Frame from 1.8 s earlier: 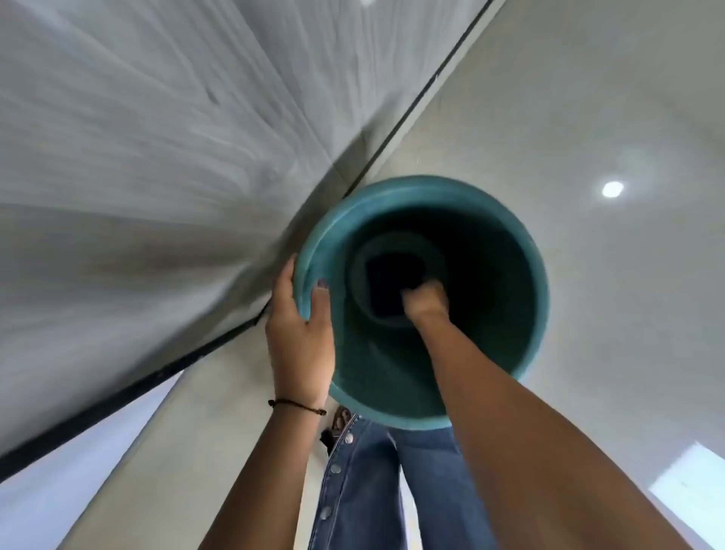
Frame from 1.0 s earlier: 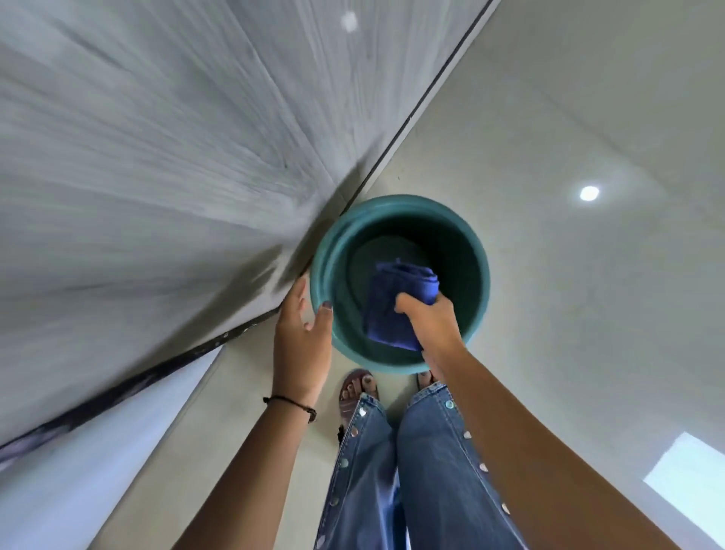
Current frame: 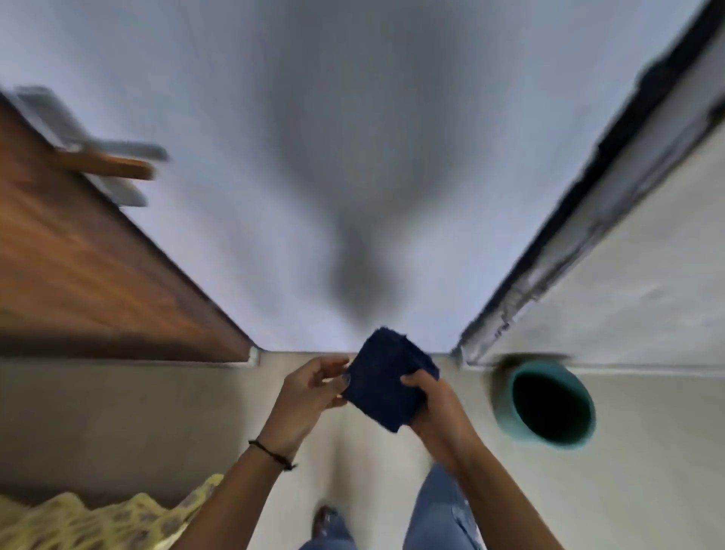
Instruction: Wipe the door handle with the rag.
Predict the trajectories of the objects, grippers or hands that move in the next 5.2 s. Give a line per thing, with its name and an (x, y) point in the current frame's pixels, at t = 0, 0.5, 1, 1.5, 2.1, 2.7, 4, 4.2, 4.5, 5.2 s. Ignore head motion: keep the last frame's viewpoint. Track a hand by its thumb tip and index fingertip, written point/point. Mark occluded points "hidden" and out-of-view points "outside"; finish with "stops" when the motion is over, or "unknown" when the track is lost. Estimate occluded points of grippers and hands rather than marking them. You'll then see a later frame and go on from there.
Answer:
dark blue rag: (389, 379) (241, 285) (141, 137) (114, 159) (118, 163) (95, 163) (118, 166) (108, 165) (141, 173) (156, 181)
left hand: (347, 380)/(351, 364) (124, 294)/(123, 280) (36, 182)/outside (67, 186)/outside (62, 182)/outside (64, 185)/outside (66, 190)/outside (67, 189)/outside (64, 188)/outside (67, 186)/outside
right hand: (401, 386)/(389, 362) (234, 285)/(235, 268) (119, 150)/(130, 128) (96, 178)/(91, 164) (100, 170)/(97, 144) (82, 167)/(75, 141) (103, 195)/(83, 187) (85, 191)/(70, 188) (124, 174)/(116, 173) (146, 184)/(147, 154)

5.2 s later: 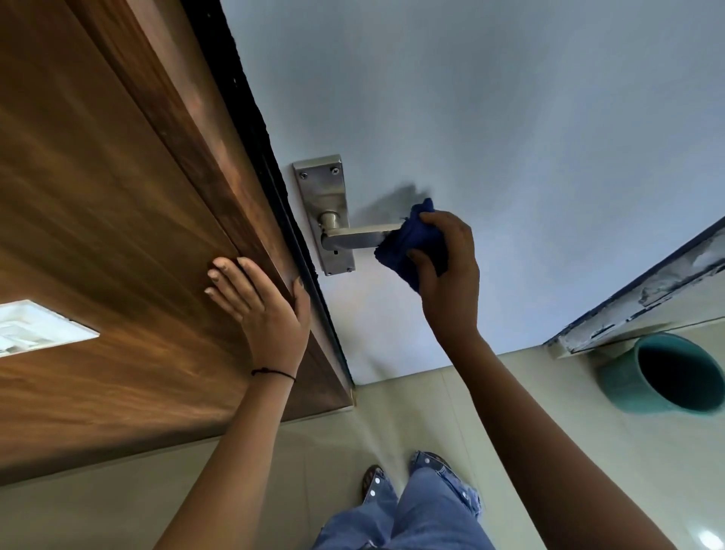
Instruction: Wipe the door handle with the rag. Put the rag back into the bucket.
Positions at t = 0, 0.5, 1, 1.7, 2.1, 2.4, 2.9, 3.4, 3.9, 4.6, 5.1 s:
dark blue rag: (412, 246) (370, 259) (371, 258) (313, 274) (381, 290) (402, 271) (375, 244) (414, 270) (399, 298) outside outside
left hand: (293, 274)/(238, 254) (292, 274)/(230, 258) (294, 279)/(229, 258) (271, 310)/(235, 257) (287, 293)/(237, 257) (292, 287)/(237, 257) (291, 287)/(238, 258) (291, 287)/(238, 259) (314, 308)/(256, 275) outside outside
right hand: (418, 253)/(425, 218) (386, 253)/(388, 235) (387, 251)/(382, 237) (326, 270)/(322, 255) (392, 279)/(398, 257) (410, 272)/(423, 238) (399, 267)/(382, 223) (428, 267)/(428, 239) (410, 292)/(409, 270) outside outside

